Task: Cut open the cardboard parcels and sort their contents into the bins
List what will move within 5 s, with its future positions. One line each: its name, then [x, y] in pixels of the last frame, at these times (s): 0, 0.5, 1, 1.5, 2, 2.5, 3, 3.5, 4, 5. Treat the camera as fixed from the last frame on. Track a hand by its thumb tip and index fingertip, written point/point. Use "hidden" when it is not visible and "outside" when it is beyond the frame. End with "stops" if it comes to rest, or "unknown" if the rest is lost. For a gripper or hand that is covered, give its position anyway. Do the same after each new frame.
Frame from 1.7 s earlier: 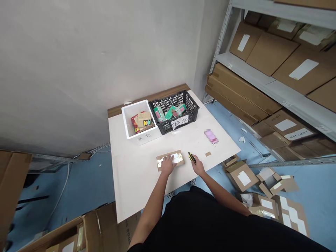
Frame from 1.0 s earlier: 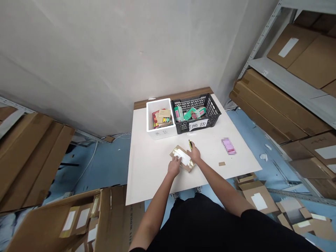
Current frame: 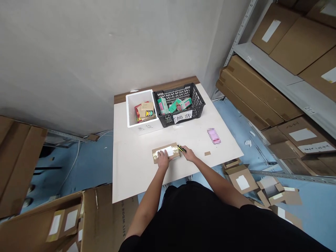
small cardboard parcel: [166, 153] [166, 153] [176, 154] [161, 157] [143, 161] [147, 159] [150, 160] [151, 158] [153, 158] [154, 157]
yellow and black utility knife: [182, 149] [188, 150] [185, 141] [175, 150] [154, 161] [157, 157] [147, 151] [161, 166] [166, 152] [169, 153]
left hand: [172, 157]/[165, 150] [167, 153]/[163, 149] [171, 163]/[172, 154] [153, 166]/[154, 157] [135, 169]/[136, 159] [145, 170]/[144, 155] [154, 168]/[149, 155] [154, 167]/[148, 155] [160, 164]/[152, 159] [155, 163]/[156, 155]
right hand: [182, 152]/[181, 147] [185, 154]/[186, 148] [180, 143]/[183, 144] [173, 147]/[173, 150] [151, 157]/[153, 160] [154, 157]/[156, 157] [145, 156]/[145, 147] [161, 173]/[159, 164] [161, 157]/[168, 148] [170, 156]/[169, 151]

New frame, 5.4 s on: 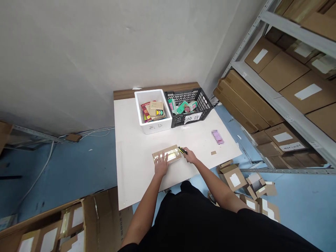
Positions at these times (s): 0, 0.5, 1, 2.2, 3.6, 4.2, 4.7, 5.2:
small cardboard parcel: [167, 155] [167, 156] [167, 156] [172, 151] [175, 151] [176, 151] [174, 150] [175, 156]
yellow and black utility knife: [183, 151] [184, 152] [183, 154] [178, 136] [190, 146] [197, 151] [204, 146] [205, 147]
left hand: [168, 162]/[168, 153] [168, 162]/[168, 154] [168, 162]/[167, 154] [167, 165]/[169, 159] [180, 157]/[175, 150] [181, 155]/[175, 150] [174, 153]/[165, 148] [175, 156]/[165, 155]
right hand: [184, 153]/[182, 149] [184, 154]/[182, 150] [186, 157]/[183, 153] [173, 140]/[180, 133] [193, 148]/[190, 143] [198, 152]/[196, 150] [206, 147]/[207, 146] unknown

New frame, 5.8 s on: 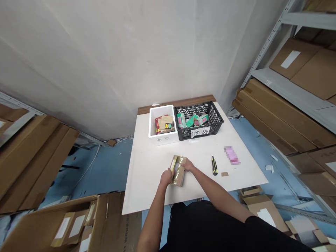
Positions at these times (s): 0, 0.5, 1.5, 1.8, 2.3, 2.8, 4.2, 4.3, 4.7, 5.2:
small cardboard parcel: [178, 170] [177, 172] [176, 172] [175, 174] [172, 173] [170, 173] [149, 171] [147, 172] [144, 172] [144, 172]
green and white product box: hidden hidden [177, 172] [177, 172] [172, 175] [169, 176] [177, 167] [177, 167] [178, 165] [181, 164]
left hand: [174, 170]/[171, 172] [172, 172]/[173, 175] [175, 184]/[175, 185] [175, 191]/[175, 186] [170, 189]/[171, 188] [169, 189]/[170, 187] [149, 186]/[149, 183] [147, 185]/[149, 180] [164, 169]/[167, 163] [178, 171]/[182, 158]
right hand: [180, 165]/[182, 161] [179, 172]/[187, 159] [184, 169]/[183, 158] [183, 164]/[183, 155] [174, 171]/[172, 162] [166, 167]/[170, 166] [176, 169]/[179, 157] [177, 173]/[179, 158] [177, 168]/[184, 159] [184, 168]/[183, 157]

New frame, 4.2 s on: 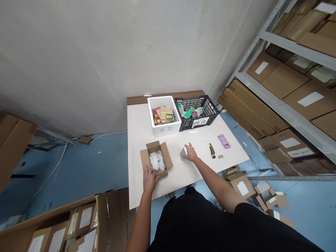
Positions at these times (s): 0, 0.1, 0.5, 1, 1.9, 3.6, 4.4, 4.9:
green and white product box: [184, 153] [184, 153] [185, 152] [188, 151] [188, 152] hidden [203, 153] [203, 153]
light blue bottle: hidden hidden hidden hidden [187, 152] [201, 135] [200, 128] [203, 128]
left hand: [157, 176]/[157, 173] [157, 174]/[157, 169] [175, 156]/[177, 150] [186, 157]/[188, 145] [187, 155]/[185, 146] unknown
right hand: [184, 156]/[184, 145] [184, 159]/[184, 146] [184, 155]/[189, 146] [191, 154]/[188, 144] [192, 151]/[190, 147] [202, 133]/[205, 129] [203, 137]/[202, 118] [208, 136]/[206, 116]

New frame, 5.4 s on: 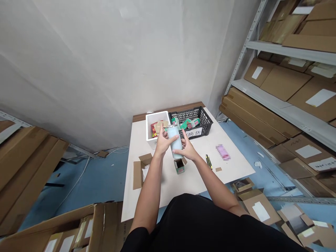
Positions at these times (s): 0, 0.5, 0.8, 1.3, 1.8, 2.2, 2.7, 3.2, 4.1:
green and white product box: [180, 166] [180, 166] [180, 166] [180, 167] [178, 165] [178, 167] [181, 166] [181, 167] [195, 114]
light blue bottle: [175, 141] [175, 144] [175, 145] [177, 156] [177, 161] hidden hidden hidden hidden
left hand: [177, 136]/[162, 123] [175, 137]/[162, 124] [177, 139]/[165, 127] [178, 153]/[173, 146] [179, 163]/[177, 160] [173, 162]/[175, 162] [176, 170]/[179, 164] [176, 170]/[176, 164] [194, 112]/[191, 107]
right hand: [173, 151]/[182, 129] [175, 151]/[181, 131] [176, 152]/[182, 133] [184, 163]/[185, 157] [185, 163]/[185, 162] [180, 168]/[180, 164] [183, 171]/[185, 164] [181, 172]/[183, 165] [199, 112]/[200, 108]

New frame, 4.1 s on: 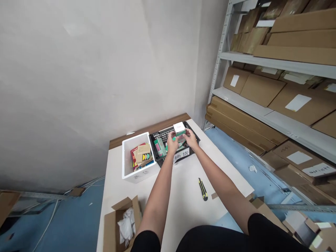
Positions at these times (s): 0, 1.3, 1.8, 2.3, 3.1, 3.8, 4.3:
small cardboard parcel: [124, 225] [133, 224] [163, 204] [290, 227] hidden hidden hidden
green and white product box: [180, 133] [188, 135] [188, 135] [188, 135] [188, 135] [188, 135] hidden
left hand: [177, 136]/[173, 130] outside/[130, 244] [158, 236]/[161, 228] [273, 245]/[276, 243] [241, 222]/[242, 209] outside outside
right hand: [183, 135]/[184, 129] [141, 247]/[136, 232] [175, 228]/[173, 224] outside [262, 225]/[262, 209] outside outside

